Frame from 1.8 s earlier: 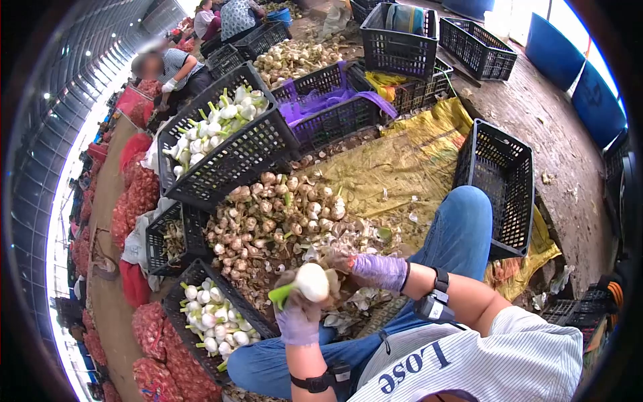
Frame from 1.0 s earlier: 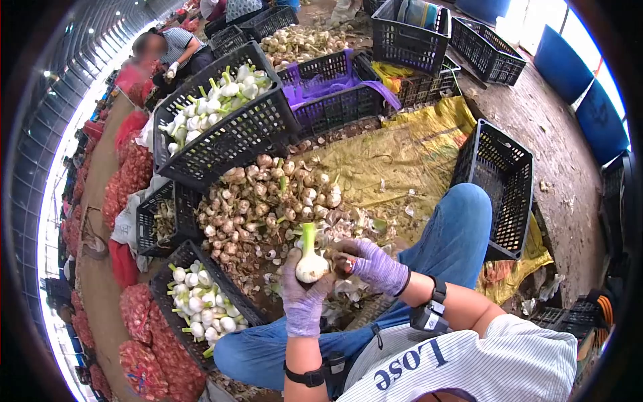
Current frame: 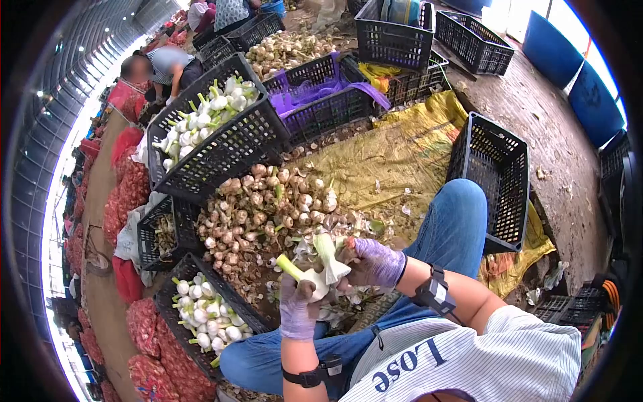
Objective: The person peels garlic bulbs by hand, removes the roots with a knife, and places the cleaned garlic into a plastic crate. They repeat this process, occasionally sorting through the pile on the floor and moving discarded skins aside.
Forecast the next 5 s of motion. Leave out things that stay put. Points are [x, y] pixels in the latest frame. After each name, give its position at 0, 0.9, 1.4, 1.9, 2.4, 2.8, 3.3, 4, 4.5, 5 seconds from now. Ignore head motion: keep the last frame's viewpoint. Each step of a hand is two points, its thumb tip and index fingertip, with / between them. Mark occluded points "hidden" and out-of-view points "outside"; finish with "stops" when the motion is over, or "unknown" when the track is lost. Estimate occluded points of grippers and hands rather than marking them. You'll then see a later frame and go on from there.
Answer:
garlic bulb with green stem: [312, 284] [274, 283] [245, 329] [226, 350] hidden hidden hidden hidden hidden hidden
garlic bulb with green stem: hidden hidden hidden hidden hidden hidden [319, 206] [248, 294] [258, 308] [283, 290]
heap of garlic skins: [340, 256] [340, 256] [340, 256] [340, 256] [330, 268] [352, 257] [316, 287] [310, 296] stops
left hand: [310, 283]/[309, 266] [257, 305]/[262, 281] [238, 348]/[233, 334] [222, 367]/[212, 356] [212, 277]/[200, 267] [323, 209]/[319, 198] [321, 216]/[314, 200] [261, 304]/[239, 275] [255, 316]/[251, 288] [268, 286]/[279, 274]
right hand: [346, 247]/[327, 259] [302, 299]/[282, 261] [265, 351]/[249, 315] [272, 299]/[276, 290] [339, 244]/[344, 240] [367, 217]/[383, 218] [306, 288]/[315, 288] [267, 290]/[262, 269] [270, 302]/[275, 294] [305, 261]/[302, 267]

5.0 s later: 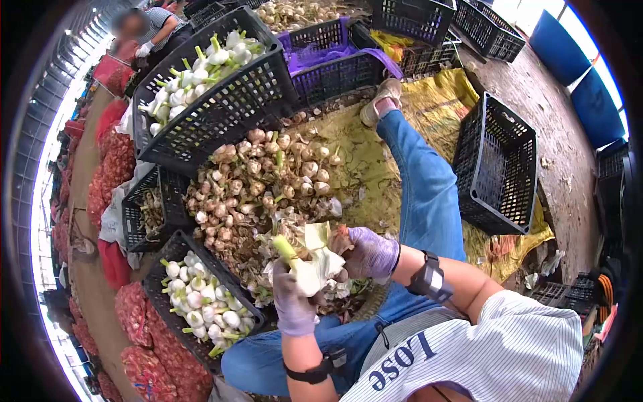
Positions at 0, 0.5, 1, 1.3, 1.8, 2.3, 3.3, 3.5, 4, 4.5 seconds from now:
garlic bulb with green stem: [306, 274] [309, 262] [261, 262] [199, 267] hidden hidden hidden hidden hidden hidden
garlic bulb with green stem: hidden hidden hidden hidden hidden [267, 202] [319, 267] [319, 272] [326, 264] [295, 276]
left hand: [292, 271]/[297, 253] [312, 276]/[303, 269] [257, 292]/[247, 265] [187, 293]/[191, 283] [270, 214]/[261, 203] [275, 209]/[255, 193] [291, 264]/[314, 254] [297, 267]/[302, 254] [326, 277]/[311, 267] [293, 299]/[279, 301]
right hand: [334, 238]/[328, 245] [357, 211]/[337, 217] [336, 258]/[324, 237] [334, 259]/[323, 248] [339, 240]/[333, 235] [326, 228]/[323, 220] [337, 265]/[326, 246] [344, 251]/[328, 247] [351, 240]/[332, 239] [364, 210]/[357, 186]

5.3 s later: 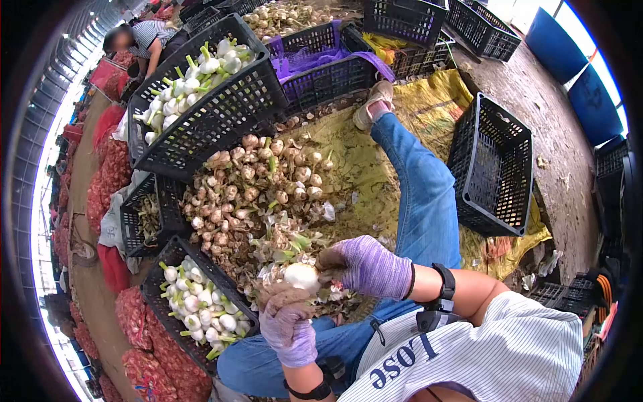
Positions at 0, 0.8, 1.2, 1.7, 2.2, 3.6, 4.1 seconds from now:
garlic bulb with green stem: [301, 278] [316, 291] [308, 284] [318, 301] [317, 302] [231, 277] hidden
left hand: [311, 307]/[306, 312] [302, 313]/[289, 319] [301, 310]/[294, 312] [297, 325]/[292, 327] [289, 321]/[288, 321] [226, 293]/[216, 284] [283, 204]/[282, 193]
right hand: [324, 284]/[322, 266] [324, 285]/[318, 266] [327, 300]/[323, 275] [322, 272]/[325, 264] [327, 298]/[314, 279] [332, 266]/[331, 262] [347, 234]/[343, 219]

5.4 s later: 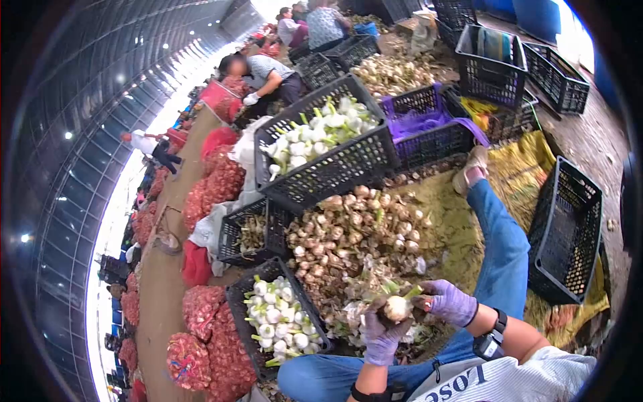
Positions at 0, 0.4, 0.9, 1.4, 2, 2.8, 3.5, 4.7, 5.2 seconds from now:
garlic bulb with green stem: [397, 308] [408, 309] [400, 315] [396, 304] [358, 295] [394, 297] [389, 297] [272, 318] [249, 323]
left hand: [410, 320]/[385, 298] [385, 305]/[403, 300] [398, 317]/[400, 300] [392, 314]/[391, 304] [348, 303]/[345, 287] [376, 303]/[379, 293] [379, 308]/[374, 297] [280, 324]/[266, 307] [245, 323]/[250, 325]
right hand: [417, 301]/[408, 298] [424, 306]/[417, 298] [434, 294]/[425, 304] [438, 280]/[422, 289] [471, 245]/[460, 231] [403, 308]/[405, 294] [400, 314]/[396, 282] [344, 310]/[341, 299] [254, 243]/[255, 241]

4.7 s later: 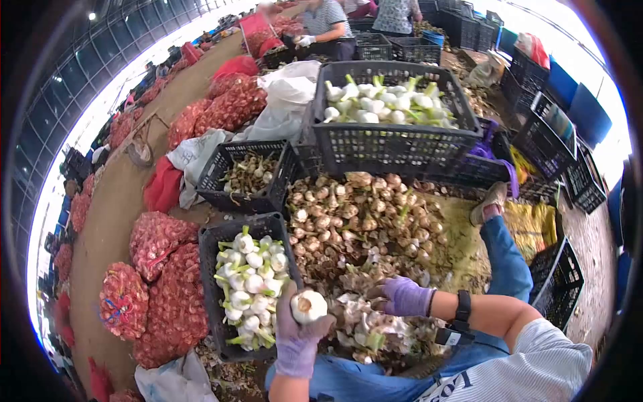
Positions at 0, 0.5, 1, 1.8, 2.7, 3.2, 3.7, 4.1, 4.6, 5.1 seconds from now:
garlic bulb with green stem: [308, 307] [236, 293] [226, 270] [291, 309] [446, 323] [460, 326] [457, 327] [433, 326] [299, 289] hidden
knife with wooden handle: hidden hidden hidden [335, 292] [432, 343] [431, 347] [434, 341] [442, 316] [446, 276] [454, 256]
left hand: [333, 321]/[294, 286] [237, 294]/[233, 293] [225, 271]/[221, 272] [312, 325]/[284, 291] [452, 330]/[449, 304] [468, 333]/[467, 304] [468, 340]/[463, 309] [455, 339]/[429, 308] [316, 295]/[286, 273] [414, 253]/[417, 243]
right hand: [377, 308]/[371, 293] [258, 187]/[259, 185] [253, 185]/[260, 183] [371, 319]/[363, 287] [484, 332]/[479, 301] [478, 334]/[477, 310] [478, 325]/[479, 305] [481, 319]/[483, 299] [462, 295]/[465, 289] [453, 269]/[460, 267]

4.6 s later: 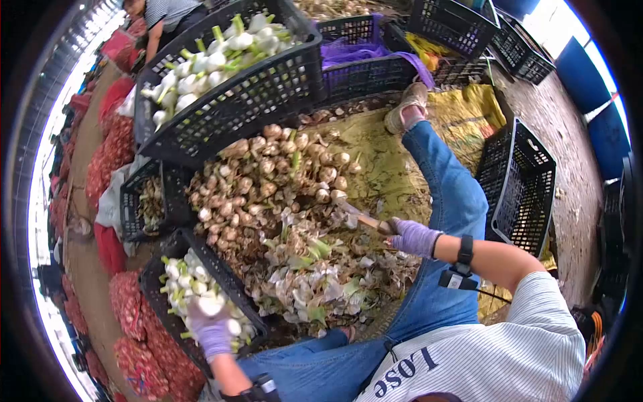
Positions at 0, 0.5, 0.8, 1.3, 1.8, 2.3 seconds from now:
garlic bulb with green stem: hidden hidden [319, 188] [326, 276] [335, 311] [347, 296]
knife with wooden handle: [364, 218] [375, 182] [371, 163] stops
left hand: [225, 305]/[193, 295] [317, 206]/[317, 191] [324, 204]/[321, 184] [350, 288]/[309, 260] [354, 322]/[322, 298] [320, 298]/[326, 275]
right hand: [386, 240]/[390, 228] [375, 203]/[385, 195] [376, 181]/[385, 167] [354, 267]/[339, 266] [356, 308]/[348, 292] [364, 283]/[347, 271]

